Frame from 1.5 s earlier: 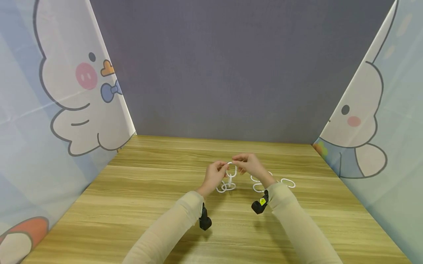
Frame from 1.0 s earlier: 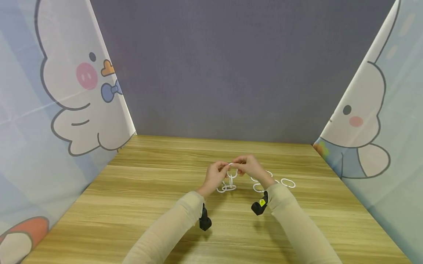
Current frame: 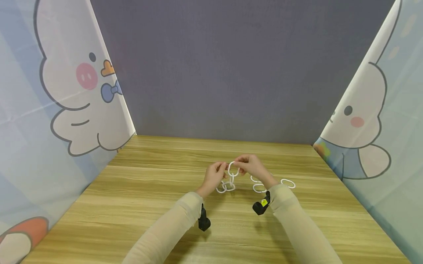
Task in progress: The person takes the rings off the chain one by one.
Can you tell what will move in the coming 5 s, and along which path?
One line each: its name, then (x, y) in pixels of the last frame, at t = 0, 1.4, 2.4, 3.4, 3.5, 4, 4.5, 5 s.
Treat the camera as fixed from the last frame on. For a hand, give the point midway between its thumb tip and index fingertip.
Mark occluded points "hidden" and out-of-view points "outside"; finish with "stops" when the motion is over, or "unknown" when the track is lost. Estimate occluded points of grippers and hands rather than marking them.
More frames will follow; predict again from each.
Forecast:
white plastic ring: (232, 180) (234, 174) (231, 170) stops

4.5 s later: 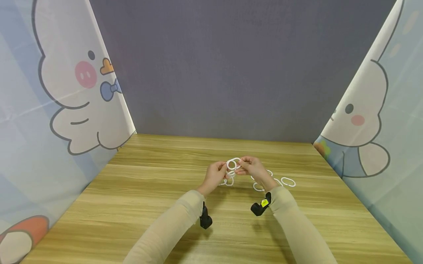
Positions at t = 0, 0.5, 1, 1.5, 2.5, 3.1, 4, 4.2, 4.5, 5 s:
white plastic ring: (234, 164) (234, 164) (233, 164) (234, 163) (236, 164) (241, 165) (243, 169) (243, 171) (243, 173) (243, 176)
right hand: (238, 165) (238, 165) (237, 166) (237, 165) (239, 164) (243, 166) (247, 170) (248, 171) (248, 172) (247, 175)

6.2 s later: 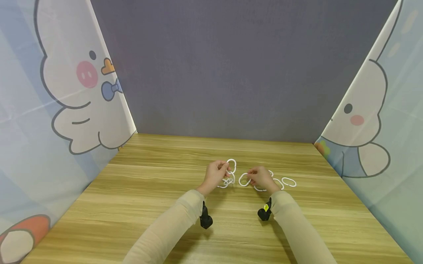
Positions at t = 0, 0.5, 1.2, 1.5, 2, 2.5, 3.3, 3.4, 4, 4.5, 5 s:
left hand: (230, 167) (230, 167) (230, 167) (231, 167) (230, 167) (230, 167) (233, 168) (233, 169) (232, 168) (231, 172) (234, 175)
right hand: (248, 178) (248, 179) (250, 178) (250, 174) (246, 167) (241, 164) (234, 164) (234, 165) (236, 165) (237, 163) (239, 162)

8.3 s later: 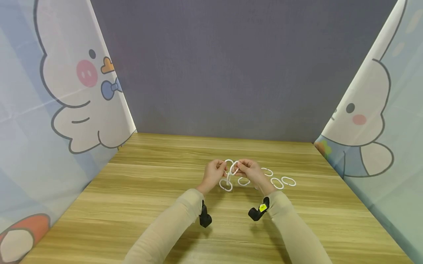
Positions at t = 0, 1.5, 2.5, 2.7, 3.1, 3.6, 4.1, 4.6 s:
white plastic ring: (235, 168) (246, 176) (248, 184) (248, 185) (248, 189) (248, 191) stops
right hand: (237, 167) (249, 176) (251, 182) (251, 184) (250, 187) (249, 190) (250, 193) (250, 194)

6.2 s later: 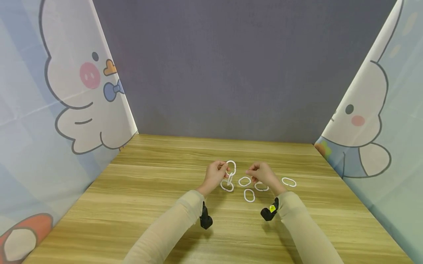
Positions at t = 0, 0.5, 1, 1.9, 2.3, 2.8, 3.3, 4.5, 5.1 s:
right hand: (249, 175) (248, 171) (244, 164) (235, 163) (233, 164) (232, 166) (234, 167) (235, 161) (239, 159)

